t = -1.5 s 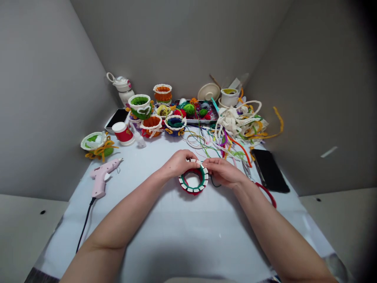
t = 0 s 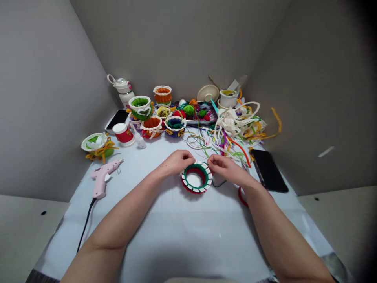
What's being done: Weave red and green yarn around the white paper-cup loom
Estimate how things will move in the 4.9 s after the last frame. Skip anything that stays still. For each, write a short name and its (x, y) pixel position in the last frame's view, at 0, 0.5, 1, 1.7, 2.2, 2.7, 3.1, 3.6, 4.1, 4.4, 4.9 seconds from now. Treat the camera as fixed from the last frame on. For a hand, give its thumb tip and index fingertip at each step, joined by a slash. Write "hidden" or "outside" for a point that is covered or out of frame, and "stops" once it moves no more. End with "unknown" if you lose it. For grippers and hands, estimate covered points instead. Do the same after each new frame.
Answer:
green yarn strand: (216, 182) (223, 180) (223, 172) (219, 182) stops
right hand: (208, 166)/(210, 168) (210, 167)/(210, 170) (211, 169)/(209, 172) (206, 170)/(203, 173) (211, 168)/(207, 171) (214, 171)/(211, 174) (213, 173)/(211, 176) (208, 171)/(205, 173) (213, 169)/(209, 171) (213, 166)/(212, 169) (213, 170)/(212, 174)

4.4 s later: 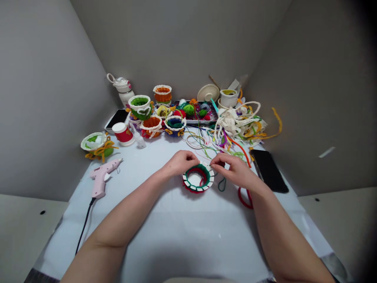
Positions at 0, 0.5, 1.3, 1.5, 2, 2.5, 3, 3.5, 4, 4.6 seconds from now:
right hand: (213, 166)/(212, 169) (213, 170)/(212, 174) (210, 170)/(206, 173) (208, 170)/(205, 173) (213, 168)/(210, 170) (214, 171)/(212, 174) (213, 174)/(210, 178) (210, 173)/(206, 176) (214, 170)/(212, 173) (215, 173)/(214, 177)

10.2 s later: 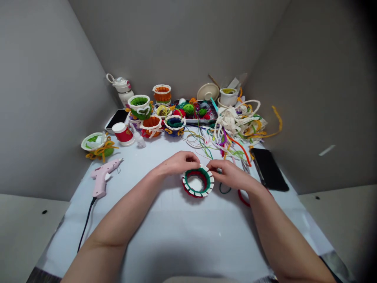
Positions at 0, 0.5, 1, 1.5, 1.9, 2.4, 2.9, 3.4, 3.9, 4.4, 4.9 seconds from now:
green yarn strand: (223, 186) (223, 183) (218, 181) (218, 182) (219, 183) (222, 180) (219, 177) (218, 178) (216, 172) stops
right hand: (211, 173)/(208, 176) (214, 169)/(212, 172) (214, 171)/(214, 174) (212, 170)/(211, 173) (208, 170)/(206, 172) (216, 167)/(213, 170) (215, 169)/(212, 171) (210, 168)/(208, 171) (219, 172)/(214, 175) stops

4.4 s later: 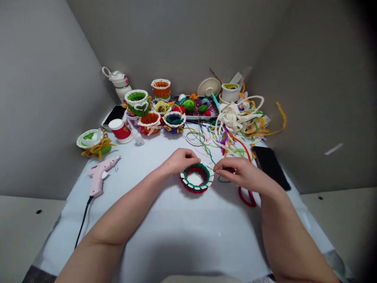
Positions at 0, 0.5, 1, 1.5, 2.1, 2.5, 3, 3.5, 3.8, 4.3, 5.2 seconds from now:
green yarn strand: (217, 171) (215, 168) (211, 165) (211, 163) (209, 160) (207, 158) (210, 163) (213, 161) (212, 154) stops
left hand: (201, 161)/(197, 164) (202, 161)/(197, 165) (200, 159)/(196, 162) (201, 158)/(196, 162) (200, 157)/(195, 160) (199, 157)/(195, 160) (200, 159)/(197, 162) (200, 160)/(196, 164) (186, 153)/(185, 153) (201, 182)/(197, 160) (202, 187)/(189, 161)
right hand: (219, 172)/(215, 174) (218, 172)/(214, 176) (216, 170)/(213, 174) (214, 171)/(210, 175) (215, 168)/(208, 169) (215, 168)/(209, 170) (216, 171)/(211, 174) (212, 169)/(207, 172) (217, 164)/(208, 161) (202, 179)/(194, 160) (199, 183)/(196, 159)

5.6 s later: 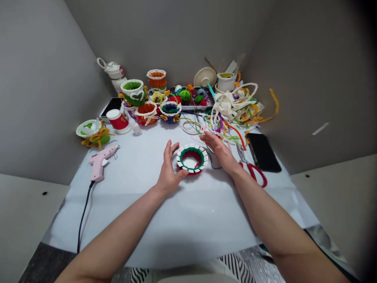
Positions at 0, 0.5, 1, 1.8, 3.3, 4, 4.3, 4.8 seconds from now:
green yarn strand: (211, 163) (211, 163) (211, 163) (209, 140) (206, 138) (204, 136) (205, 139) (206, 140)
left hand: (188, 172)/(171, 142) (197, 175)/(175, 142) (195, 176)/(174, 144) (196, 175)/(180, 147) (195, 146)/(195, 148) (195, 145)/(194, 148) (195, 145)/(194, 149) (199, 145)/(199, 148)
right hand: (217, 147)/(204, 133) (206, 150)/(196, 144) (202, 155)/(197, 149) (203, 154)/(199, 155) (203, 150)/(199, 152) (207, 145)/(205, 149) (209, 150)/(207, 153) (208, 152)/(206, 155)

